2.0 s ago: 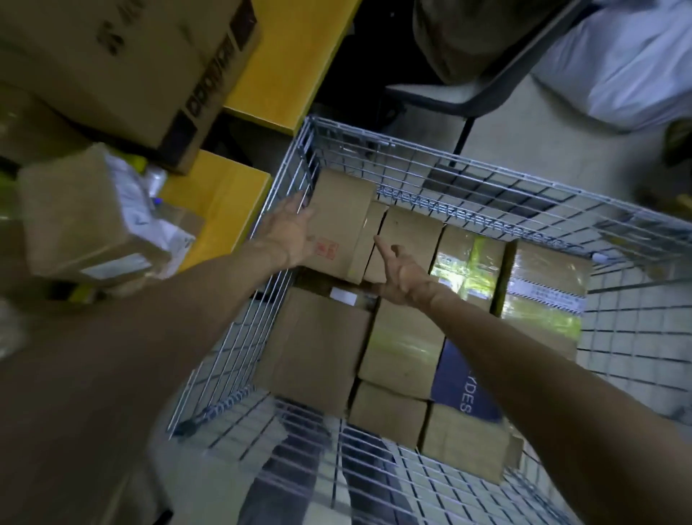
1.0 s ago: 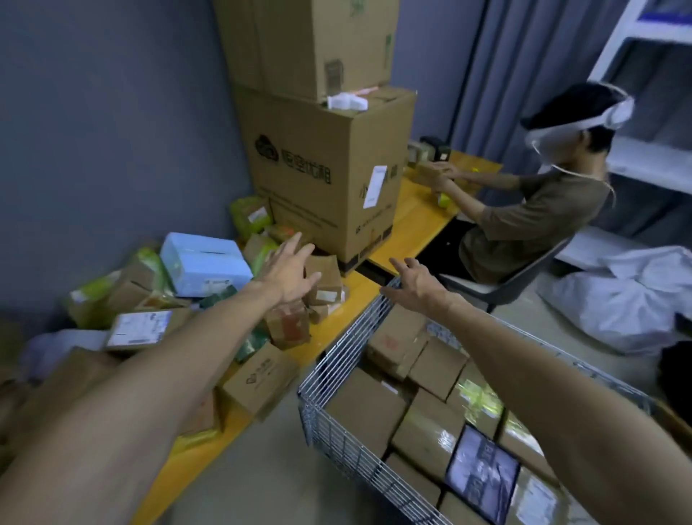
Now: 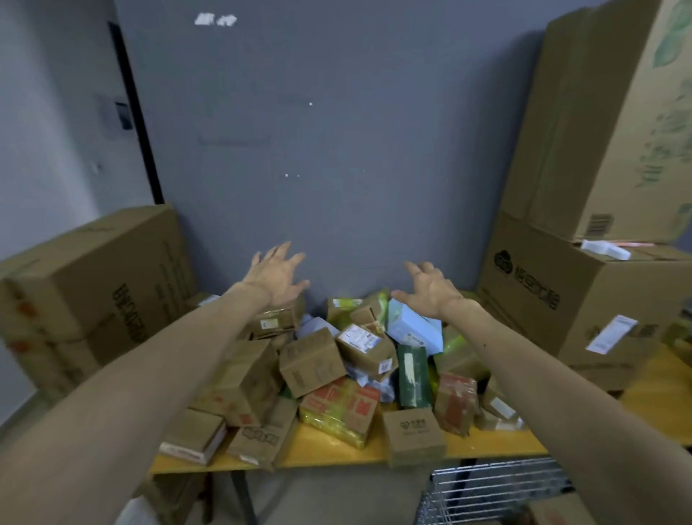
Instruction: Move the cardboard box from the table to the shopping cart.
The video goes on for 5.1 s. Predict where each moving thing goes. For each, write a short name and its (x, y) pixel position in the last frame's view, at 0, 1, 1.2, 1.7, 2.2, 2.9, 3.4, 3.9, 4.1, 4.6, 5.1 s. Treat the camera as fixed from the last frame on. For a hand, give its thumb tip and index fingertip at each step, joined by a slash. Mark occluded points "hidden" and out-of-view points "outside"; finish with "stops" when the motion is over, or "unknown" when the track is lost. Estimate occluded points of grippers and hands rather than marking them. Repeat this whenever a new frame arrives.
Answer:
large cardboard box with clear tape and red print: (240, 381) (240, 381) (240, 381) (219, 370) (224, 371) (222, 364) (210, 337) (213, 300) (222, 290) (295, 296) (438, 340)
left hand: (307, 279)/(301, 252) (170, 330)/(169, 306) (174, 343)/(174, 322) (179, 379)/(184, 358) (171, 402)/(194, 356) (184, 381)/(194, 342) (177, 359)/(181, 317) (178, 318)/(183, 272) (183, 307)/(191, 260) (243, 314)/(260, 259) (380, 355)/(402, 291)
right hand: (393, 291)/(409, 260) (230, 324)/(251, 294) (226, 344)/(248, 313) (222, 375)/(247, 346) (224, 398)/(244, 350) (221, 386)/(246, 344) (220, 363)/(242, 321) (220, 329)/(248, 286) (221, 321)/(255, 278) (279, 336)/(319, 289) (427, 398)/(491, 350)

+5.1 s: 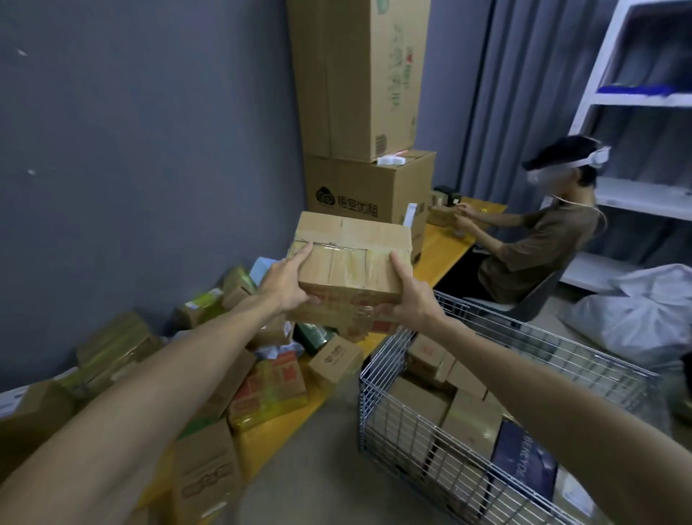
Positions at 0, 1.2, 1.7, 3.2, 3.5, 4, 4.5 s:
large cardboard box with clear tape and red print: (349, 268) (502, 288) (512, 317) (481, 367) (480, 367) stops
left hand: (323, 303)/(308, 241) (473, 291)/(475, 250) (488, 306)/(488, 275) (459, 361)/(463, 337) (456, 361)/(466, 336) (461, 351)/(464, 331) (460, 323)/(458, 307)
right hand: (375, 310)/(398, 250) (517, 310)/(543, 272) (526, 325)/(550, 296) (491, 378)/(505, 355) (493, 383)/(504, 357) (496, 373)/(506, 353) (496, 338)/(508, 318)

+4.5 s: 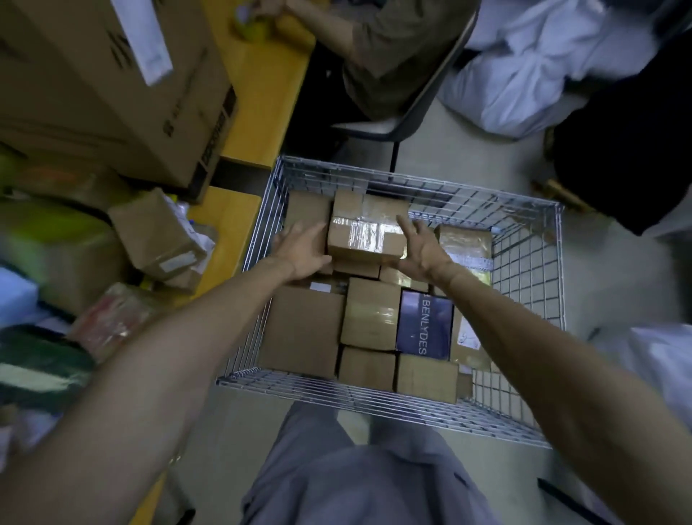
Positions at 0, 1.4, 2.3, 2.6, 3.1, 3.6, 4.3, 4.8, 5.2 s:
left hand: (331, 259)/(321, 220) outside unknown
right hand: (388, 263)/(399, 215) outside unknown

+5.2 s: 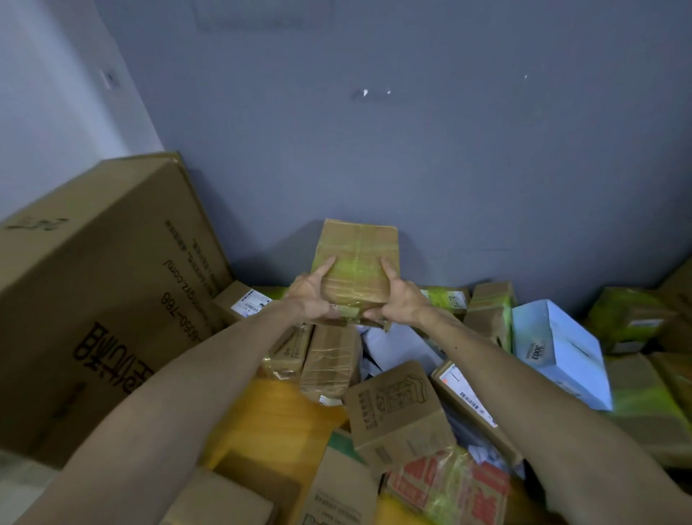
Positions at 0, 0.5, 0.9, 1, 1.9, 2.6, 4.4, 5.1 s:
cardboard box wrapped in yellowish tape: (356, 266) (370, 250) (423, 284) (451, 295) outside hidden outside outside
left hand: (343, 317)/(331, 254) (335, 312)/(337, 237) (369, 353)/(384, 268) (391, 369)/(410, 277) outside unknown
right hand: (364, 315)/(386, 255) (359, 315)/(400, 246) (398, 365)/(464, 292) (426, 384)/(498, 311) unknown

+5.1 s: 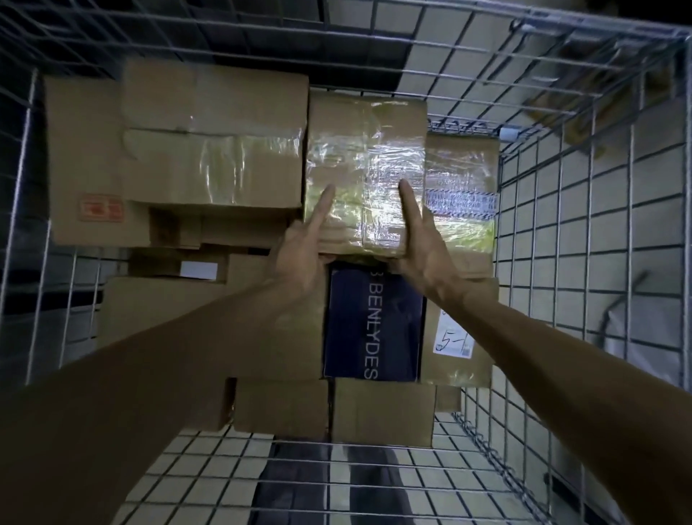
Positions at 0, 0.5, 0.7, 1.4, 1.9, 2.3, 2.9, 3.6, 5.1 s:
cardboard box wrapped in yellowish tape: (373, 187) (365, 172) (364, 171) (363, 174) (364, 177) (364, 177) (364, 177) hidden hidden

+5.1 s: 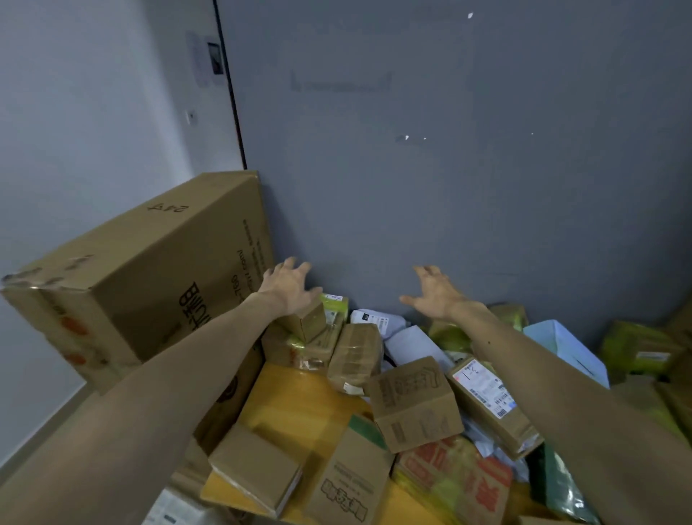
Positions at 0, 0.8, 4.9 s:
small cardboard box with white label: (304, 319) (301, 305) outside
left hand: (319, 287)/(308, 263) (307, 290)/(301, 276) outside
right hand: (400, 298)/(415, 264) (357, 297)/(368, 274) outside

